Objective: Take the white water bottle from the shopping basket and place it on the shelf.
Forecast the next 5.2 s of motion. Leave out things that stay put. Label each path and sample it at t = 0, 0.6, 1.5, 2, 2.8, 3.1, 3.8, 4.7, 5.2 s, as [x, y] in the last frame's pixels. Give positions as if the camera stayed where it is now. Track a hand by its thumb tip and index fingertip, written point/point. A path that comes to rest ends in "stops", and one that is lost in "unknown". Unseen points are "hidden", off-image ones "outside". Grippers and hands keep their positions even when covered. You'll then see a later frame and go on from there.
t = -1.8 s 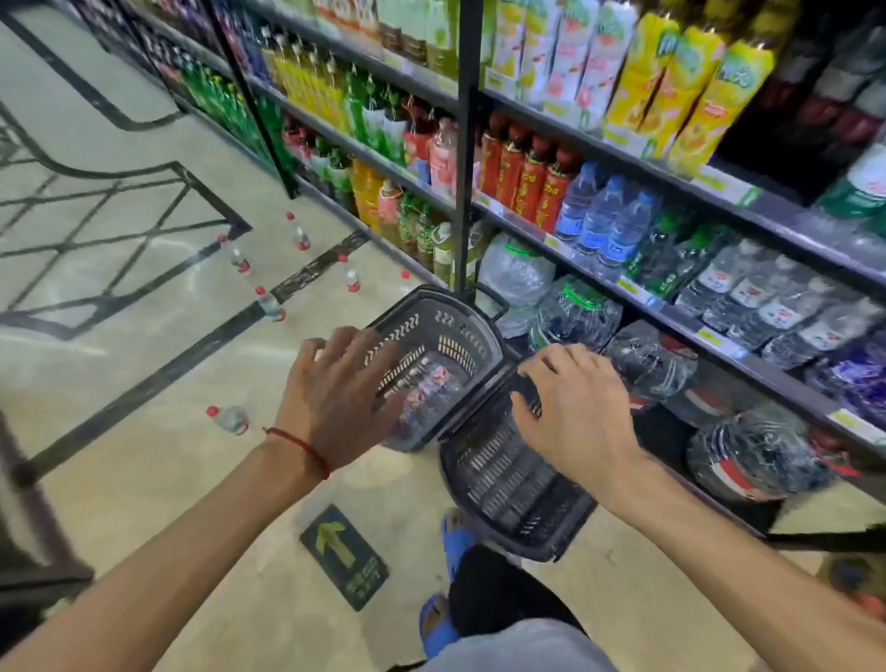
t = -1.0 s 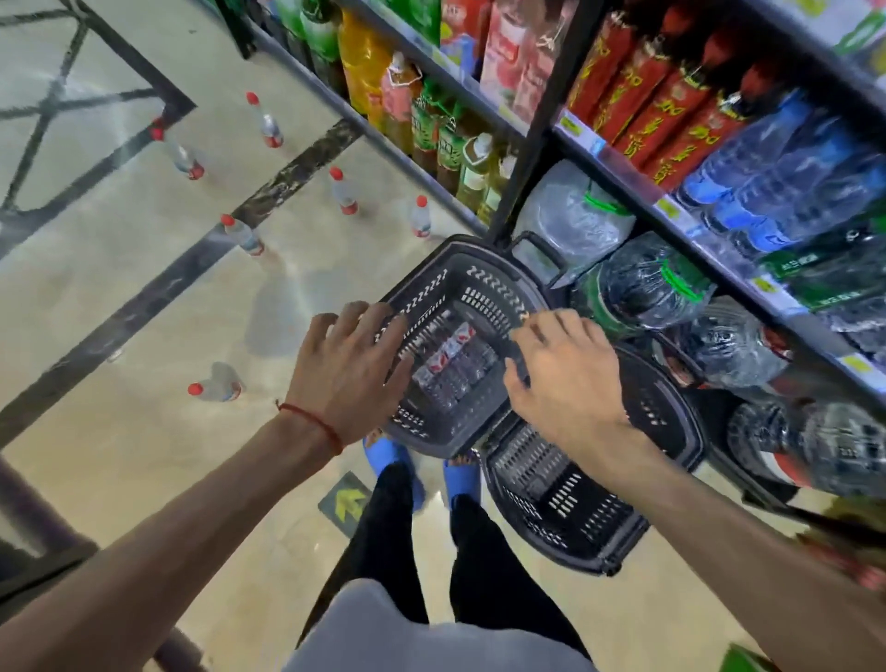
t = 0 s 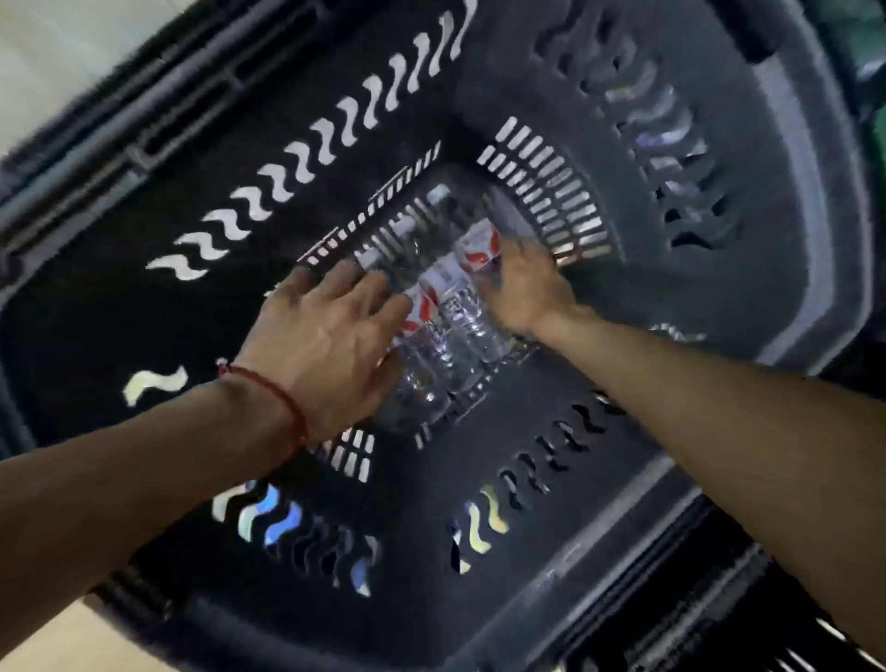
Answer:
white-capped water bottle: [486, 255] [486, 253] [463, 284] [519, 297] hidden hidden hidden hidden hidden
white-capped water bottle: [399, 381] [399, 381] [378, 351] [400, 372] hidden hidden hidden hidden hidden
left hand: [394, 353]/[383, 312] [412, 354]/[411, 307] [407, 342]/[370, 339] [425, 378]/[378, 331] unknown
right hand: [473, 274]/[499, 244] [460, 270]/[500, 240] [439, 311]/[464, 276] [480, 321]/[515, 293] unknown

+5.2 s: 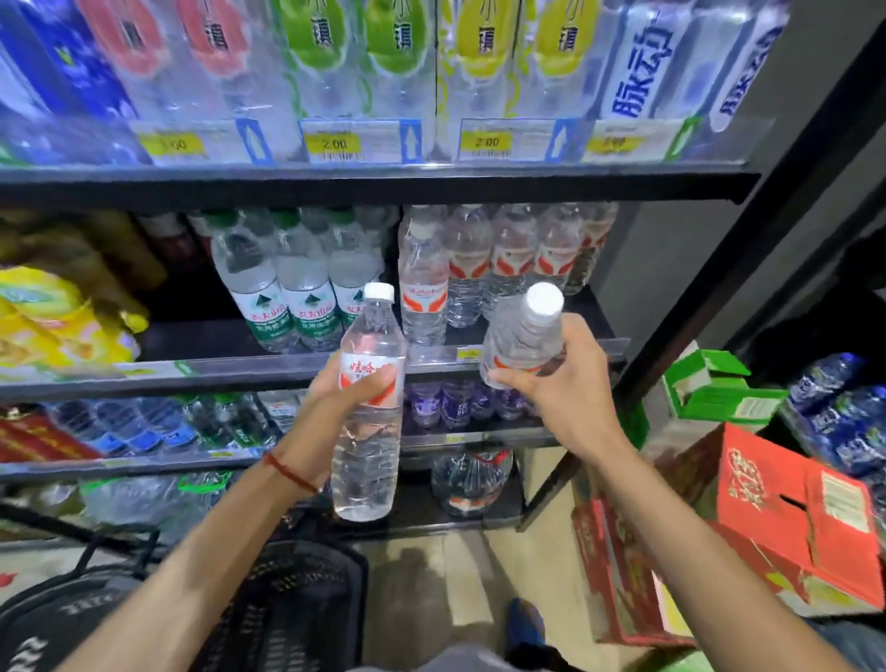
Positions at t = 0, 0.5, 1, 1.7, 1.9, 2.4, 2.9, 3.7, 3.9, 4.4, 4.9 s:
white-capped water bottle: [522, 341] [479, 290] [472, 282] [471, 271] stops
white-capped water bottle: [370, 403] [395, 368] [393, 366] [477, 313] [568, 295] [630, 255] [605, 270] [597, 267] [594, 264] [598, 255] [587, 253]
left hand: [393, 374]/[388, 348] [397, 354]/[382, 335] [399, 363]/[386, 346] [494, 365]/[461, 305] [552, 365]/[525, 286] [587, 312]/[555, 251] [570, 316]/[539, 260] [561, 305]/[513, 273] [556, 299]/[509, 270] [556, 286]/[509, 265] [541, 298]/[505, 272]
right hand: [488, 374]/[525, 325] [457, 322]/[479, 275] [446, 305]/[483, 273] [541, 366]/[562, 340] [570, 389]/[582, 357] [601, 359]/[609, 334] [604, 357]/[605, 328] [603, 361]/[600, 329] [602, 357]/[598, 330] [606, 349]/[596, 321] [605, 346]/[597, 322]

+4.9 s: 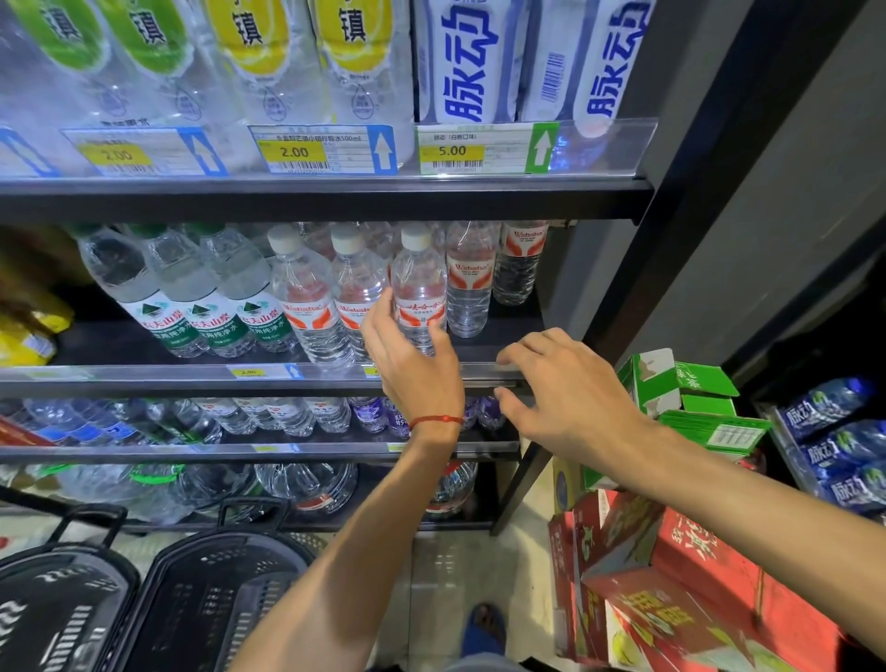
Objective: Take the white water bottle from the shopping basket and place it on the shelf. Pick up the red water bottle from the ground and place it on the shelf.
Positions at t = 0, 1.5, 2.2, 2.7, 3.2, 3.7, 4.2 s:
white-capped water bottle: [418, 288] [282, 460] hidden hidden hidden hidden hidden
left hand: [434, 321]/[391, 291] outside unknown
right hand: [493, 383]/[498, 351] outside outside outside outside outside [85, 662]/[95, 647]

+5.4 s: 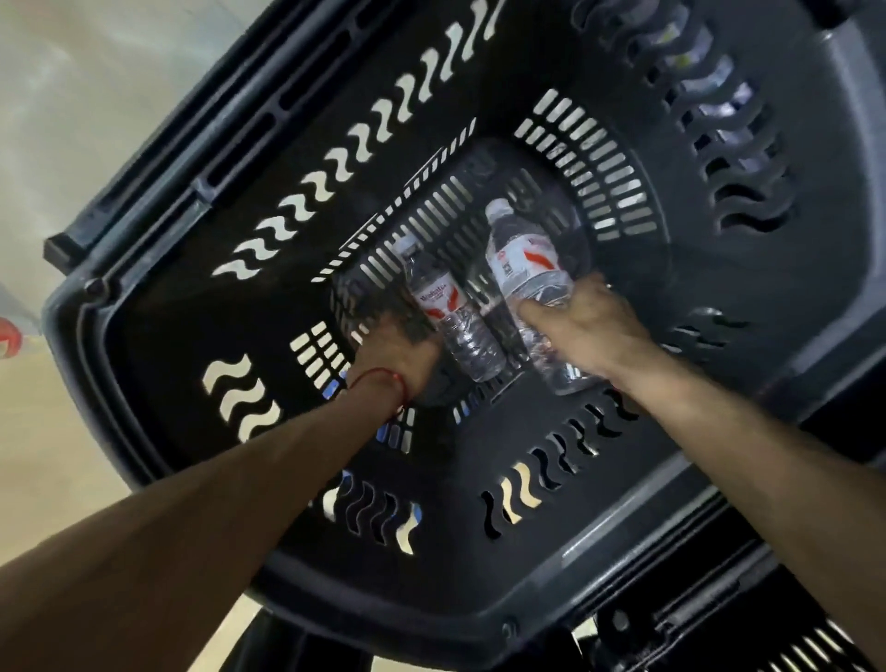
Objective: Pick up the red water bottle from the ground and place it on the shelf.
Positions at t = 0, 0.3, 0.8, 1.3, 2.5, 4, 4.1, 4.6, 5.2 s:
white-capped water bottle: [539, 292] [584, 303] [580, 283] hidden hidden hidden hidden hidden hidden
white-capped water bottle: [448, 308] [445, 306] [445, 324] [546, 591] hidden hidden hidden hidden hidden
left hand: [447, 329]/[417, 322] [494, 305]/[450, 313] [474, 340]/[445, 327] outside/[519, 561] unknown
right hand: [514, 295]/[550, 315] [551, 297]/[591, 322] [554, 291]/[583, 297] unknown

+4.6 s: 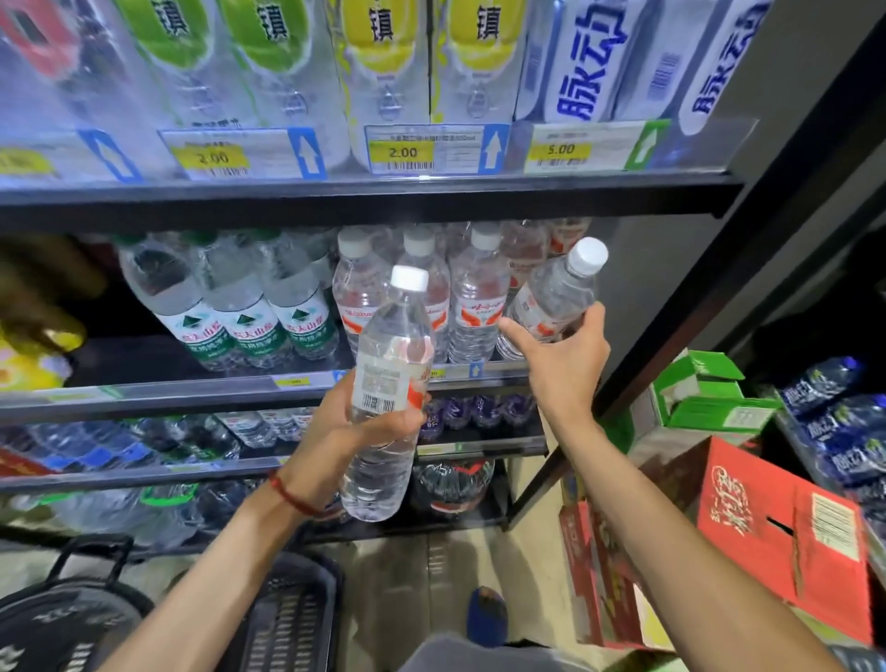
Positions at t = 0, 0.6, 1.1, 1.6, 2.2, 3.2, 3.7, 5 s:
white-capped water bottle: [551, 301] [535, 294] stops
white-capped water bottle: [388, 394] [403, 401] [402, 404] [423, 397] [507, 391] [625, 297] [621, 288] [608, 298]
left hand: [425, 425]/[423, 382] [433, 424]/[430, 398] [434, 429]/[432, 399] [467, 432]/[433, 380] [557, 425]/[531, 380] [664, 330]/[614, 283] [646, 321]/[610, 275] [634, 326]/[586, 291]
right hand: [501, 317]/[557, 303] [504, 334]/[535, 298] [503, 340]/[543, 302] [538, 391]/[565, 346] [615, 457]/[630, 416] [707, 439]/[708, 401] [692, 435]/[692, 401] [690, 441]/[680, 405]

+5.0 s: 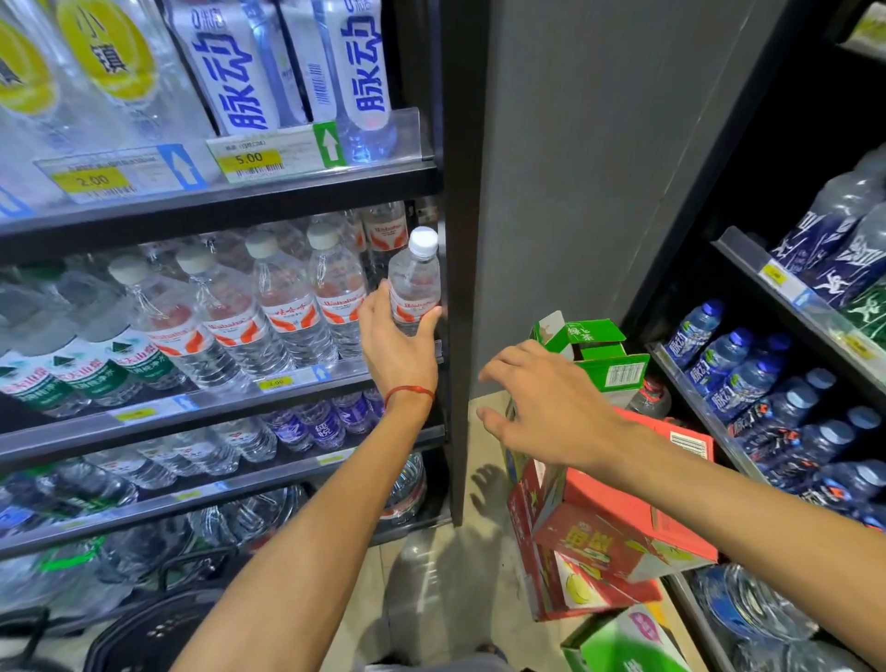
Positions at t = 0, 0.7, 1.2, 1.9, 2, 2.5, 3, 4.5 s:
white-capped water bottle: [414, 284] [402, 281] [392, 275] [395, 285] [395, 285] [395, 285] hidden hidden
left hand: [437, 306]/[392, 281] [424, 297]/[380, 289] [410, 297]/[373, 290] [344, 407]/[317, 379] [320, 444]/[292, 414] outside outside unknown
right hand: [475, 402]/[478, 371] [491, 396]/[491, 367] [492, 387]/[492, 359] [423, 400]/[433, 384] [408, 423]/[420, 405] outside/[203, 616] outside unknown

